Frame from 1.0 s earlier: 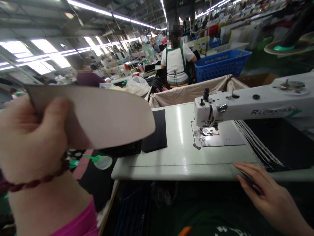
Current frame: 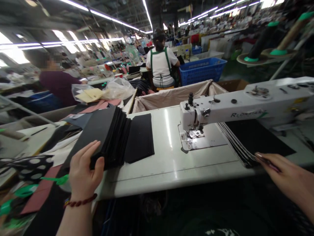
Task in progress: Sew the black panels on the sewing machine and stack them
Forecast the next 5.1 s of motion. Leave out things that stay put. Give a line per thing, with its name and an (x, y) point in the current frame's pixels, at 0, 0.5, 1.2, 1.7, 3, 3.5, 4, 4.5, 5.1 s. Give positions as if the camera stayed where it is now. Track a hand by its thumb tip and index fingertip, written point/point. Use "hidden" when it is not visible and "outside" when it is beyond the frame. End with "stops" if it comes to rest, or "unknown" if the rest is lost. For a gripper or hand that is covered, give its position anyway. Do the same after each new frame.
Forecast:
black panel with pale backing: (258, 138) (242, 149) (184, 182) (186, 169) (187, 167) (187, 166) (186, 164) (183, 160) (182, 149)
small thread snips: (233, 183) (233, 183) (197, 148) stops
left hand: (105, 157)/(103, 143) (196, 159)/(203, 149) (186, 168)/(188, 153) (192, 156)/(192, 142) (192, 155)/(191, 140) (192, 154)/(191, 140) (190, 152)/(191, 140) (189, 151)/(190, 141) (188, 151)/(190, 142)

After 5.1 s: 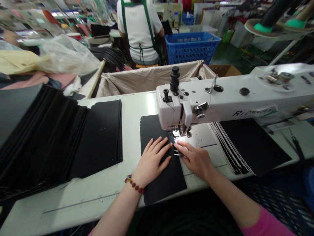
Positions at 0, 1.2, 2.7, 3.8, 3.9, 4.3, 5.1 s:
black panel with pale backing: (161, 155) (154, 124) (150, 115) (150, 112) (149, 122) (143, 179) (153, 204)
small thread snips: (179, 153) (178, 152) (181, 153) (182, 152) (183, 152) (184, 153) (193, 176)
left hand: (169, 157)/(173, 144) (166, 153)/(170, 142) (167, 150)/(167, 135) (161, 123)/(164, 120) unknown
right hand: (184, 155)/(175, 145) (185, 156)/(175, 145) (186, 156)/(176, 146) (185, 156)/(177, 146) (186, 156)/(178, 146) (186, 157)/(179, 147) (197, 178)/(186, 167)

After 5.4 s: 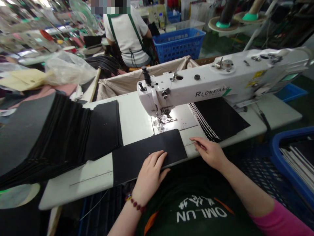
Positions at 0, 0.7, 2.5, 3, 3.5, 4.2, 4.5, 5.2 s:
black panel with pale backing: (149, 155) (145, 156) hidden (33, 129) (27, 128) stops
black panel with pale backing: (222, 118) (222, 118) (222, 118) (222, 118) (222, 118) (222, 118) (216, 118) (154, 177)
small thread snips: (199, 144) (193, 162) (183, 149) (222, 139) (227, 139) (226, 137) (219, 144) (161, 135)
left hand: (168, 168)/(168, 154) (182, 161)/(183, 162) unknown
right hand: (196, 146)/(190, 140) (193, 165)/(194, 164) (177, 152)/(167, 139) (221, 142)/(212, 133) (224, 140)/(220, 131) (223, 137)/(218, 131) (221, 147)/(211, 141) (164, 137)/(159, 131)

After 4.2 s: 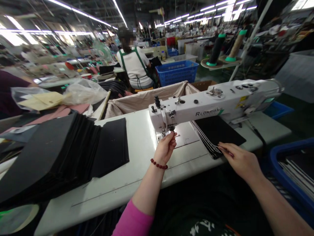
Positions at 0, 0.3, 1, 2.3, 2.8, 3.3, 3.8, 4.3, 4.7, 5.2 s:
black panel with pale backing: (219, 131) (215, 134) (160, 193) (162, 168) (162, 167) (161, 166) (159, 163) (157, 152) (154, 144) (150, 134)
small thread snips: (226, 151) (220, 157) (166, 150) (170, 150) stops
left hand: (173, 132)/(176, 135) (172, 132)/(178, 135) (162, 167)/(164, 154) (165, 152)/(165, 140) (165, 151)/(165, 140) (163, 152)/(165, 142) (163, 151)/(165, 143) (162, 151)/(165, 143) (161, 150)/(165, 143) (160, 150)/(164, 142)
right hand: (223, 151)/(218, 145) (222, 160)/(213, 154) (170, 151)/(164, 145) (174, 150)/(166, 142) stops

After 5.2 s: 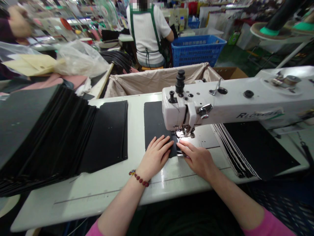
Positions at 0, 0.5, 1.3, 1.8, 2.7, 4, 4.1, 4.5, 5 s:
black panel with pale backing: (158, 128) (157, 121) (155, 116) (155, 117) (152, 151) (158, 192) (158, 193) (157, 195) (154, 188)
small thread snips: (182, 154) (182, 153) (182, 153) (183, 152) (185, 154) (217, 203) (214, 202) (213, 195) (205, 197)
left hand: (169, 151)/(175, 143) (169, 149)/(173, 140) (170, 148)/(172, 135) (170, 148)/(171, 135) (168, 153)/(160, 140) (202, 195)/(203, 196) (201, 195)/(202, 197) (189, 207)/(190, 209) (108, 229)/(119, 211)
right hand: (187, 155)/(177, 144) (187, 155)/(177, 144) (187, 155)/(178, 144) (187, 155)/(178, 144) (188, 156)/(181, 145) (217, 207)/(218, 206) (214, 206)/(215, 206) (213, 199)/(214, 200) (205, 197)/(196, 187)

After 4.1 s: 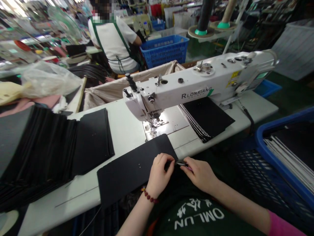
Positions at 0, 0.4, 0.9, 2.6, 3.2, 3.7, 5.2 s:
black panel with pale backing: (137, 168) (138, 167) (145, 164) (1, 149) outside stops
black panel with pale backing: (209, 117) (209, 117) (209, 117) (209, 117) (167, 169) (148, 179) (154, 165)
small thread snips: (184, 165) (183, 161) (176, 163) (215, 137) (155, 205) (156, 138) (156, 139)
left hand: (173, 162)/(174, 163) (162, 170)/(164, 172) (104, 206)/(111, 193) outside (164, 163)/(167, 146) (147, 154)/(148, 142) (153, 141)/(153, 130)
right hand: (183, 167)/(186, 168) (183, 163)/(185, 164) (177, 163)/(169, 158) (212, 140)/(208, 131) (156, 210)/(157, 205) (159, 139)/(153, 133) (160, 139)/(152, 132)

